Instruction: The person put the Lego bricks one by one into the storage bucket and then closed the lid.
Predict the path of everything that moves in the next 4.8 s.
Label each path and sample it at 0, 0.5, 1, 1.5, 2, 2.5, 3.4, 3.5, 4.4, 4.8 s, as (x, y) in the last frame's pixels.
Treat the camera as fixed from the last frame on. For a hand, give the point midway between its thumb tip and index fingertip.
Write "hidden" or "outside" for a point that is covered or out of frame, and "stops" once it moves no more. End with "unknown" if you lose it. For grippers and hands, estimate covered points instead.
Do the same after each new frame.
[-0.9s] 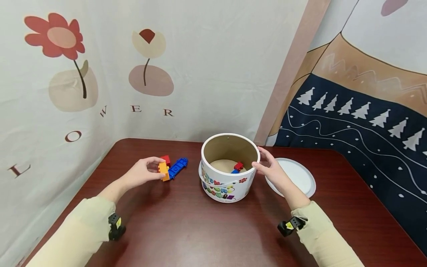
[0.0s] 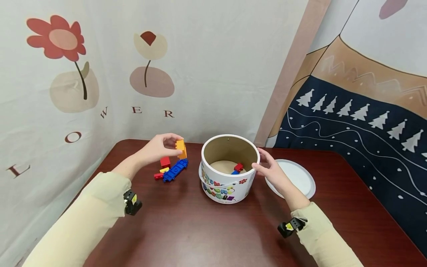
orange brick: (181, 149) (200, 145) (216, 147) (218, 160) hidden hidden hidden hidden hidden hidden
small flat red brick: (158, 177) (158, 177) (158, 177) (158, 177) (158, 177) (158, 177) (159, 177) (159, 177) (158, 155) (166, 145)
left hand: (176, 146) (195, 143) (211, 144) (213, 145) (184, 144) (155, 163) (151, 179) (151, 178) (150, 157) (159, 147)

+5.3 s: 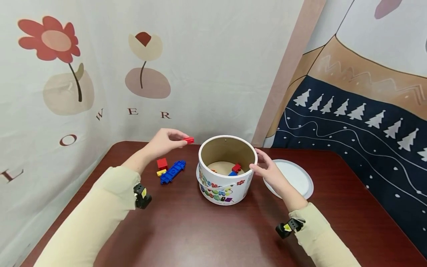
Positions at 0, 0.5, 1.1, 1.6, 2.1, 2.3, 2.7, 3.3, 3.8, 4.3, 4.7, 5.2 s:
small flat red brick: (189, 140) (212, 145) (220, 164) stops
large red square brick: (162, 163) (162, 163) (162, 163) (162, 163) (162, 163) (162, 162) (162, 163) (158, 157) (159, 150) (169, 141) (186, 140) (210, 143)
left hand: (182, 141) (205, 145) (199, 140) (172, 141) (160, 153) (158, 158) (157, 163) (153, 155) (154, 146) (165, 139) (182, 138) (207, 141)

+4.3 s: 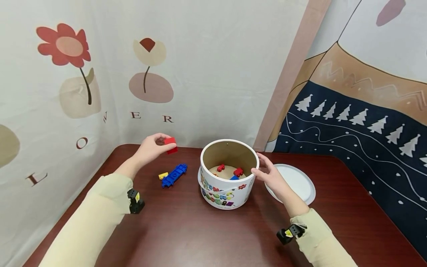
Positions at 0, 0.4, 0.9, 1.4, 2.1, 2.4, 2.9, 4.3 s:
large red square brick: (171, 145) (188, 144) (212, 147) (221, 154) hidden hidden hidden hidden
small yellow brick: (163, 176) (163, 176) (163, 176) (163, 176) (163, 176) (163, 176) (166, 175) (163, 157)
left hand: (167, 142) (184, 141) (209, 145) (218, 152) (181, 146) (162, 157) (157, 173) (156, 157)

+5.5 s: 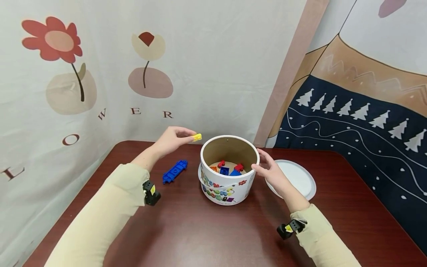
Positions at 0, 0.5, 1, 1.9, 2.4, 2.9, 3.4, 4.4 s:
small yellow brick: (197, 137) (215, 142) (228, 164) stops
long blue brick: (175, 171) (175, 171) (175, 171) (175, 171) (176, 172) (177, 170) (174, 165) (176, 140)
left hand: (189, 137) (207, 142) (209, 142) (167, 158) (168, 173) (167, 173) (163, 167) (164, 144)

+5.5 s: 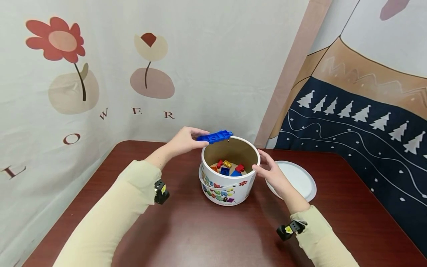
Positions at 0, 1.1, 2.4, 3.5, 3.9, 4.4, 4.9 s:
long blue brick: (215, 137) (230, 171) stops
round white bucket lid: (292, 181) (292, 181) (292, 181) (292, 181) (295, 185) (303, 182) (312, 173)
left hand: (203, 140) (215, 146) (274, 143) (267, 178) (269, 180) (276, 177) (279, 166)
right hand: (250, 158) (250, 158) (300, 158) (308, 173) (311, 182) (321, 181) (329, 168)

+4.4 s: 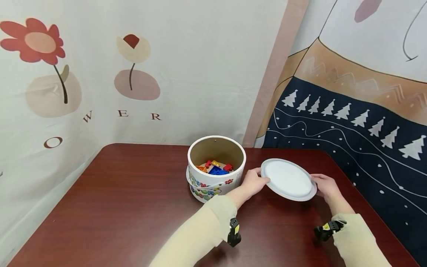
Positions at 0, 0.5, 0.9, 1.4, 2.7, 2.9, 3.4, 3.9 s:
round white bucket lid: (288, 179) (296, 170) (292, 159) (270, 151) (225, 132) (223, 128) (217, 144) hidden
left hand: (262, 175) (264, 165) (259, 154) (237, 147) (191, 131) (188, 125) (184, 132) unknown
right hand: (307, 177) (313, 165) (311, 154) (292, 149) (249, 138) (246, 134) (241, 141) unknown

